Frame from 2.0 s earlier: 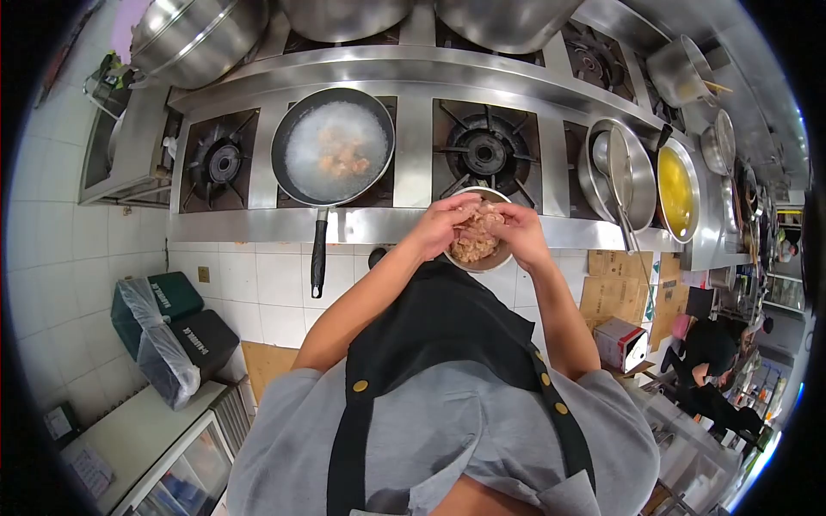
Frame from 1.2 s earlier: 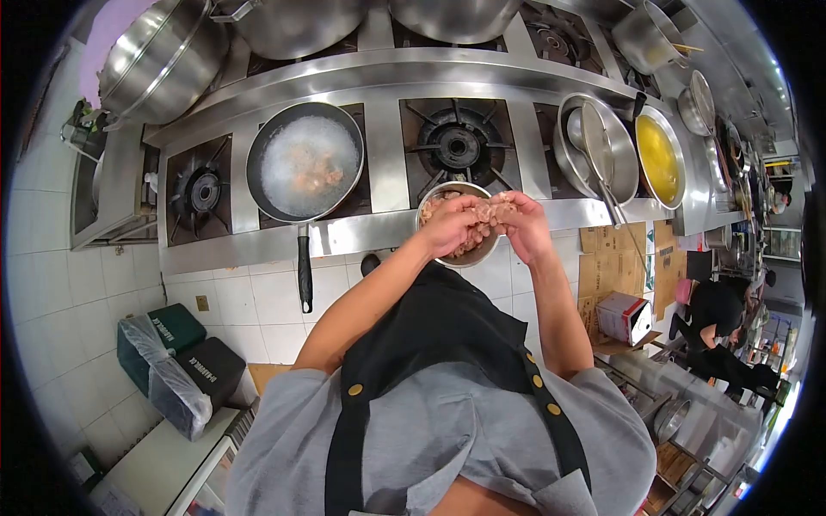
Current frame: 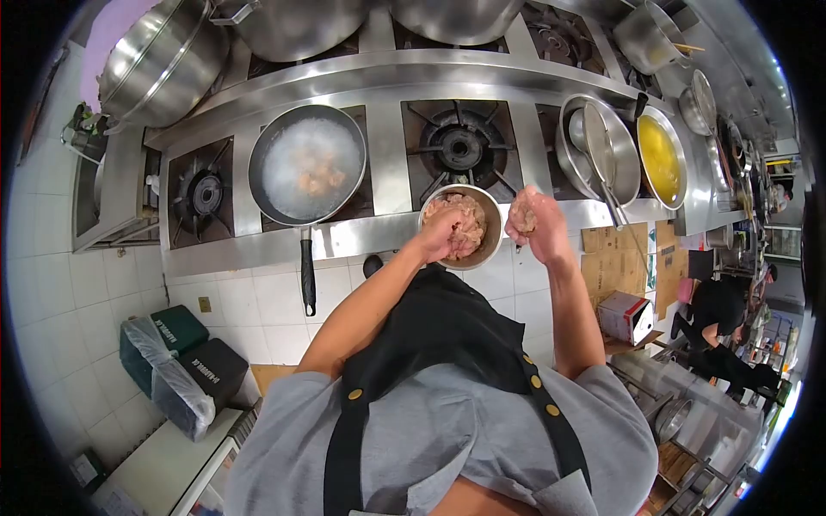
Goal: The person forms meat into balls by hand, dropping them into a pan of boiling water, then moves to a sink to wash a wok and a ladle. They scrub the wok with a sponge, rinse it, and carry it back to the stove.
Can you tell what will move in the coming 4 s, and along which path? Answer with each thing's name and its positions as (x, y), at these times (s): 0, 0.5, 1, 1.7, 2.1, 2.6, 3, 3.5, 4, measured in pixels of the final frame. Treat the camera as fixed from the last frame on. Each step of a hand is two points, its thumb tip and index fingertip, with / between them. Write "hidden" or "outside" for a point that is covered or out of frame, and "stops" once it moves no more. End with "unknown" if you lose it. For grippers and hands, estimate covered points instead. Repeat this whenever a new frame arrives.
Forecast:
small ball of minced meat: (523, 217) (478, 222) (493, 220) (332, 152) hidden hidden hidden hidden hidden
handful of minced meat: (461, 226) (456, 207) (422, 223) (313, 291) (339, 270) (379, 246) (399, 232) (476, 211) (469, 213)
left hand: (466, 214)/(464, 223) (462, 199)/(471, 204) (421, 197)/(431, 212) (292, 271)/(309, 289) (320, 241)/(340, 256) (375, 220)/(386, 233) (390, 210)/(403, 213) (466, 215)/(482, 192) (468, 210)/(473, 207)
right hand: (525, 190)/(523, 209) (475, 221)/(480, 201) (498, 196)/(493, 203) (326, 145)/(327, 143) (444, 204)/(443, 202) (429, 212)/(437, 201) (449, 210)/(450, 202) (488, 208)/(484, 198) (479, 216)/(480, 202)

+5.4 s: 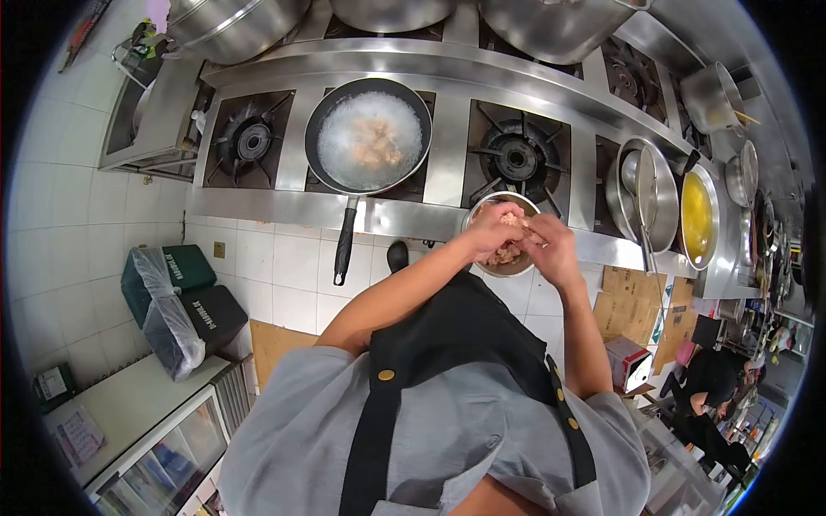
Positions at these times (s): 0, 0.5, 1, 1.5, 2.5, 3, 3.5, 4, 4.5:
handful of minced meat: (511, 222) (510, 224) (507, 224) (501, 220) (404, 223) (475, 217) (500, 217) (344, 243) (449, 199)
small ball of minced meat: hidden hidden hidden hidden hidden (496, 211) (524, 224) (349, 161) hidden
left hand: (523, 230)/(523, 220) (525, 232)/(530, 232) (520, 235)/(520, 232) (502, 224)/(512, 214) (386, 214)/(402, 208) (473, 200)/(480, 198) (510, 221)/(514, 204) (321, 225)/(345, 219) (432, 183)/(444, 174)
right hand: (527, 234)/(527, 215) (532, 236)/(532, 222) (522, 246)/(524, 250) (575, 215)/(570, 223) (405, 230)/(399, 198) (497, 219)/(495, 193) (525, 227)/(521, 208) (341, 156)/(339, 150) (441, 206)/(444, 185)

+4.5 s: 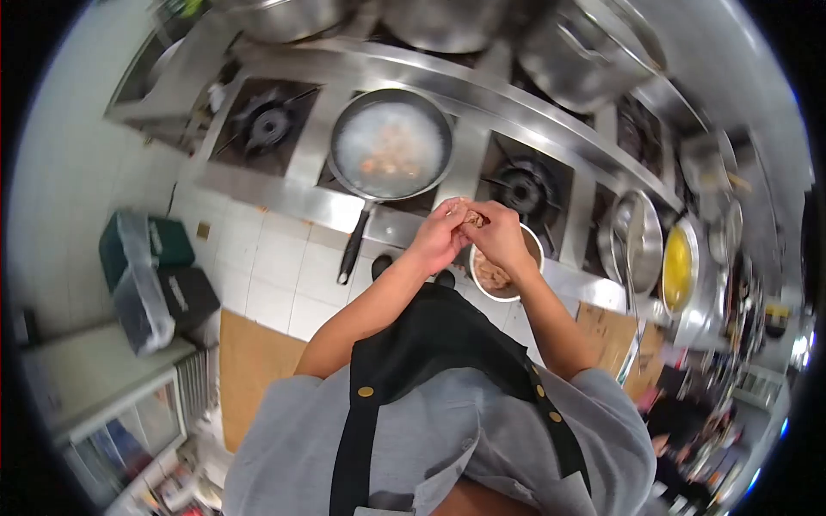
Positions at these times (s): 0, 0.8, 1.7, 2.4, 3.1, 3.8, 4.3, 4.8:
handful of minced meat: (471, 218) (535, 262) (513, 256) (517, 244) (366, 140) hidden hidden hidden
left hand: (459, 200)/(470, 194) (540, 260)/(543, 258) (523, 236)/(526, 240) (514, 232)/(521, 229) (260, 275)/(261, 265) (146, 301)/(149, 296) (95, 242)/(96, 238) (75, 183)/(76, 181)
right hand: (463, 222)/(468, 204) (544, 269)/(546, 263) (569, 253)/(563, 258) (515, 247)/(525, 227) (360, 135)/(357, 129) (178, 138)/(177, 138) (117, 123)/(117, 124) (127, 43)/(126, 45)

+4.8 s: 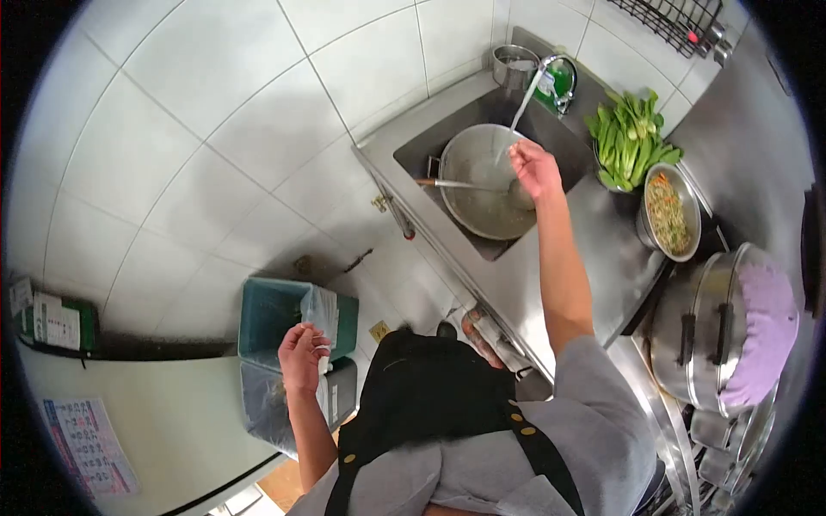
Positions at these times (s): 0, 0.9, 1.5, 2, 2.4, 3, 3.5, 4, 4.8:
steel ladle with wooden handle: (475, 187) (475, 187) (475, 187) (475, 187) (497, 187) (513, 164) (530, 139) (518, 163) (494, 155)
left hand: (307, 327)/(309, 321) (537, 129)/(531, 132) (530, 115)/(524, 125) (479, 197)/(479, 197) (499, 153)/(503, 158) (521, 142)/(526, 144) (547, 147)/(548, 155) (526, 129)/(520, 122) (525, 128)/(537, 117)
right hand: (524, 139)/(519, 137) (529, 115)/(525, 116) (518, 106)/(516, 106) (485, 178)/(473, 188) (491, 186)/(491, 189) (496, 178)/(516, 169) (526, 144)/(530, 143) (510, 122)/(509, 125) (493, 140)/(493, 145)

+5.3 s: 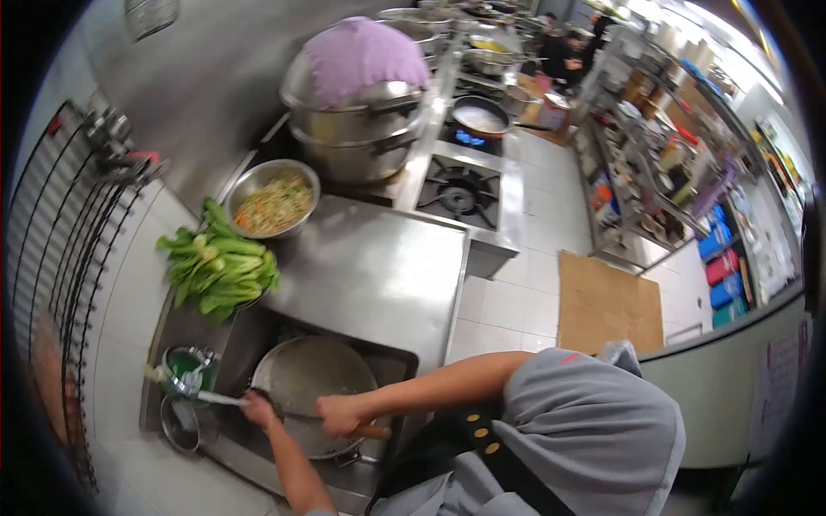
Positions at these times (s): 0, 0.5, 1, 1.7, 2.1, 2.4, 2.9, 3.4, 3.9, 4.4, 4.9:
steel ladle with wooden handle: (306, 417) (254, 394) (308, 397) (310, 409) (316, 421) (325, 416) (332, 399) (313, 415) (306, 408) (293, 417) (322, 401)
left hand: (245, 385)/(247, 389) (266, 389)/(270, 389) (240, 408)/(251, 413) (250, 381)/(248, 376) (276, 411)/(278, 411) (290, 414)/(289, 410) (260, 394)/(252, 387) (287, 416)/(296, 416) (278, 417)/(259, 415) (299, 473)/(274, 495) (247, 395)/(245, 397)
right hand: (335, 427)/(334, 425) (311, 420)/(303, 414) (348, 399)/(320, 392) (349, 403)/(337, 401) (348, 427)/(344, 425) (362, 424)/(351, 418) (341, 427)/(331, 423) (337, 423)/(333, 421) (311, 434)/(315, 433) (312, 434)/(309, 433) (322, 437)/(318, 436)

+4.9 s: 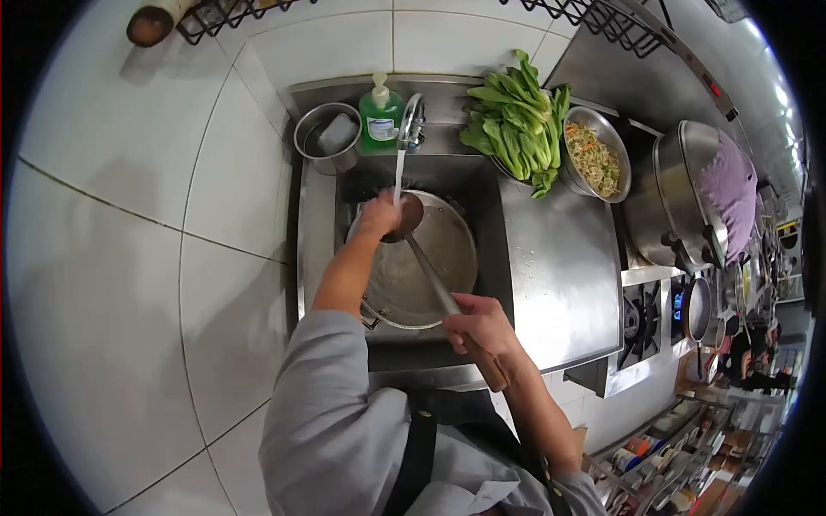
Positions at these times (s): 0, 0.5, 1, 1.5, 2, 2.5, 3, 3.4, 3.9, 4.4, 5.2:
metal wok with loop handles: (416, 261) (411, 261) (413, 261) (420, 261) (430, 328) (417, 276) (405, 258) stops
steel ladle with wooden handle: (435, 280) (447, 281) (482, 315) (563, 320) (565, 310) (570, 291) stops
gray sponge: (337, 134) (337, 134) (337, 134) (337, 134) (337, 134) (337, 134) (326, 140) (321, 125) (358, 272) (382, 240) (415, 194)
left hand: (398, 196)/(391, 193) (407, 297)/(406, 296) (386, 302)/(360, 300) (377, 281)/(374, 286) (434, 214)/(434, 224) (358, 299)/(365, 301) (374, 312)/(354, 309) (354, 291)/(351, 294) (343, 286)/(356, 292) (347, 285)/(357, 293) (350, 290)/(360, 298)
right hand: (448, 318)/(442, 311) (476, 331)/(464, 300) (525, 369)/(522, 343) (567, 378)/(578, 368) (583, 364)/(594, 352) (515, 276)/(515, 260) (327, 132)/(317, 122) (327, 133)/(322, 110) (360, 265)/(364, 261) (430, 258)/(435, 242) (406, 200)/(420, 187)

